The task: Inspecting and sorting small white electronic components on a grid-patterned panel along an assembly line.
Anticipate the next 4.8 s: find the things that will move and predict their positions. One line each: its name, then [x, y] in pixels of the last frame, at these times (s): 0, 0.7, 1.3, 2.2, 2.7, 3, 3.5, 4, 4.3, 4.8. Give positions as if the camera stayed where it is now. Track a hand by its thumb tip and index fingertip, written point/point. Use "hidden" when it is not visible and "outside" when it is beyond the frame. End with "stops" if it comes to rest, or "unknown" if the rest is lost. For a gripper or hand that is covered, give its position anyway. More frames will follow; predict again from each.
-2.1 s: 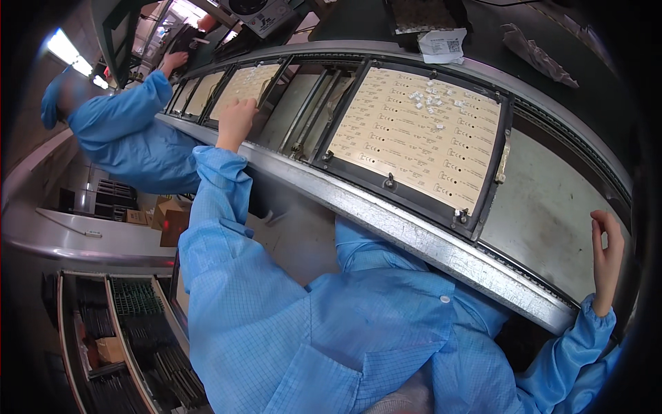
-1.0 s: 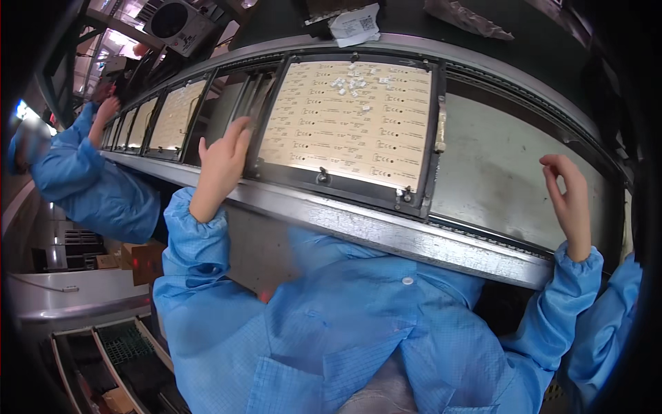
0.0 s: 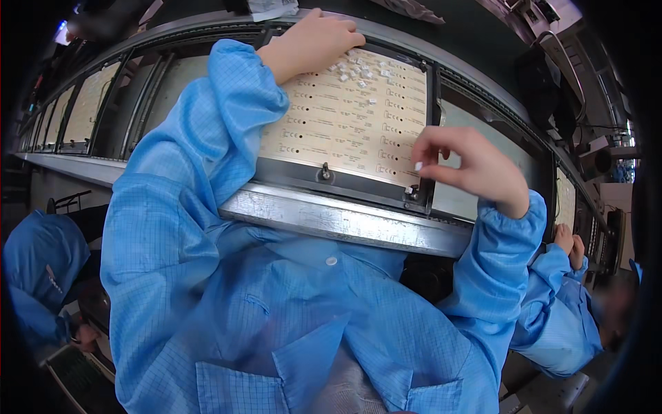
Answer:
small white connector: [418, 166] [393, 160] [379, 150] stops
small white connector: hidden hidden hidden hidden hidden [375, 59] [403, 75] [416, 78] [433, 83] [468, 74]
left hand: [339, 47]/[358, 41] [346, 60]/[351, 54] [319, 18]/[323, 18] [296, 27]/[305, 28] [314, 50]/[320, 47] [319, 53]/[321, 50] [316, 55]/[324, 52] [314, 53]/[319, 53] [319, 54]/[324, 51] [319, 55]/[323, 53]
right hand: [426, 171]/[422, 162] [398, 168]/[401, 158] [380, 65]/[375, 59] [331, 47]/[332, 42] [371, 68]/[369, 62] [380, 63]/[380, 55] [401, 80]/[400, 70] [414, 83]/[413, 76] [432, 86]/[428, 78] [469, 77]/[463, 67]

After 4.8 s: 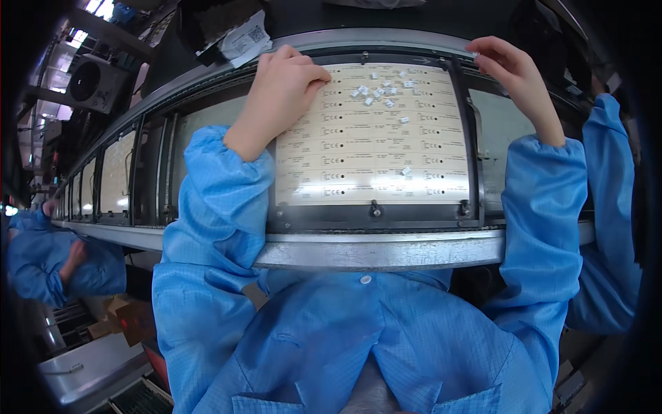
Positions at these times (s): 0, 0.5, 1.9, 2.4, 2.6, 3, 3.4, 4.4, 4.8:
small white connector: [475, 55] [433, 90] [426, 102] [423, 109] hidden hidden hidden hidden hidden
small white connector: hidden hidden [324, 73] [326, 86] [327, 87] [328, 92] hidden hidden hidden
small white connector: [404, 119] [404, 119] [404, 119] [404, 119] [404, 119] [405, 117] [423, 98] [423, 116] [420, 114]
left hand: [319, 82]/[323, 79] [369, 77]/[377, 69] [316, 77]/[319, 69] [319, 85]/[322, 78] [322, 87]/[323, 83] [323, 90]/[324, 85] [331, 94]/[334, 91] [323, 85]/[328, 77] [310, 83]/[314, 73]
right hand: [477, 58]/[467, 49] [437, 95]/[431, 88] [431, 103]/[428, 98] [431, 105]/[426, 100] [430, 113]/[421, 101] [414, 118]/[413, 112] [424, 102]/[423, 93] [432, 117]/[427, 110] [430, 116]/[424, 109]

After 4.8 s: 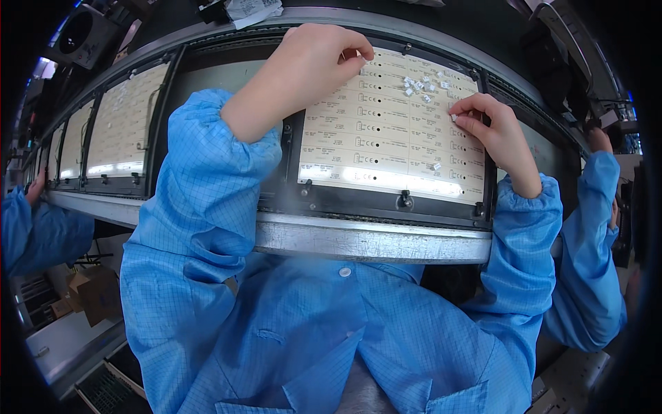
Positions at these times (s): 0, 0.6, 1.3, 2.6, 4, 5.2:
cream circuit panel in black carrier: [125, 124] [125, 124] [125, 124] [125, 124] [115, 136] [132, 130]
small white connector: hidden hidden hidden [455, 116] [156, 109] [143, 111]
left hand: [360, 61]/[363, 53] [355, 85]/[358, 82] [352, 84]/[355, 83] [401, 85]/[402, 79] [87, 163]/[85, 156] [105, 114]/[110, 107]
right hand: [460, 121]/[455, 113] [422, 103]/[429, 95] [446, 93]/[443, 85] [464, 122]/[460, 111] [158, 109]/[156, 102] [145, 112]/[144, 108]

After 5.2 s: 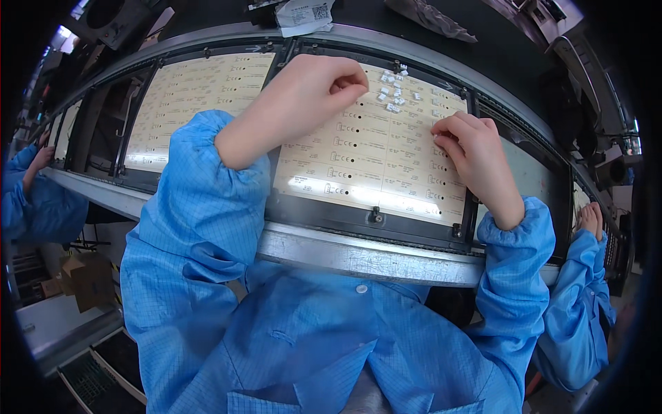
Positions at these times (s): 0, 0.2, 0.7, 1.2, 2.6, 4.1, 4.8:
left hand: [361, 92]/[361, 85] [355, 84]/[355, 80] [353, 87]/[357, 81] [334, 110]/[339, 106] [379, 93]/[383, 89] [338, 129]/[342, 126] [387, 100]/[392, 92]
right hand: [441, 140]/[439, 133] [443, 141]/[441, 133] [441, 141]/[440, 133] [448, 136]/[447, 125] [443, 139]/[438, 130] [455, 111]/[454, 99] [450, 157]/[447, 149]

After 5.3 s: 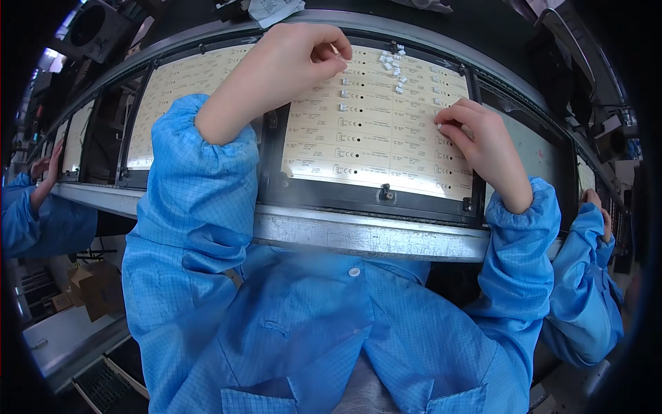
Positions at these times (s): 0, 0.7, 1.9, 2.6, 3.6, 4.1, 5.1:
small white connector: hidden [410, 80] [473, 105] [451, 141] [462, 141] stops
left hand: [339, 62]/[341, 58] [341, 119]/[347, 117] [393, 65]/[392, 61] [354, 52]/[356, 47] [346, 123]/[350, 114] [349, 133]/[357, 130] [410, 82]/[418, 79]
right hand: [446, 129]/[442, 120] [414, 84]/[415, 74] [474, 116]/[469, 100] [456, 147]/[451, 136] [447, 141]/[448, 119] [422, 81]/[422, 75] [469, 137]/[462, 122]

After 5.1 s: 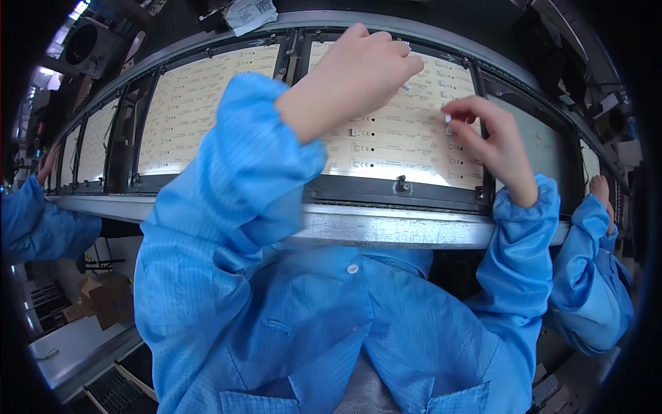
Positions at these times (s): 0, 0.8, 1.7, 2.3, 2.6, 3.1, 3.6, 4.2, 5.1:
small white connector: [448, 118] [454, 139] hidden hidden hidden hidden hidden hidden hidden
left hand: [395, 77]/[402, 73] [383, 66]/[391, 61] [351, 88]/[355, 83] [357, 147]/[357, 142] [351, 154]/[353, 149] [345, 153]/[347, 152] [348, 150]/[351, 148] [394, 78]/[401, 73] [371, 74]/[372, 73]
right hand: [456, 123]/[448, 110] [464, 150]/[458, 141] [447, 102]/[442, 97] [414, 64]/[415, 58] [425, 59]/[422, 51] [444, 61]/[435, 55] [452, 71]/[445, 64] [448, 119]/[446, 108] [454, 114]/[453, 108]

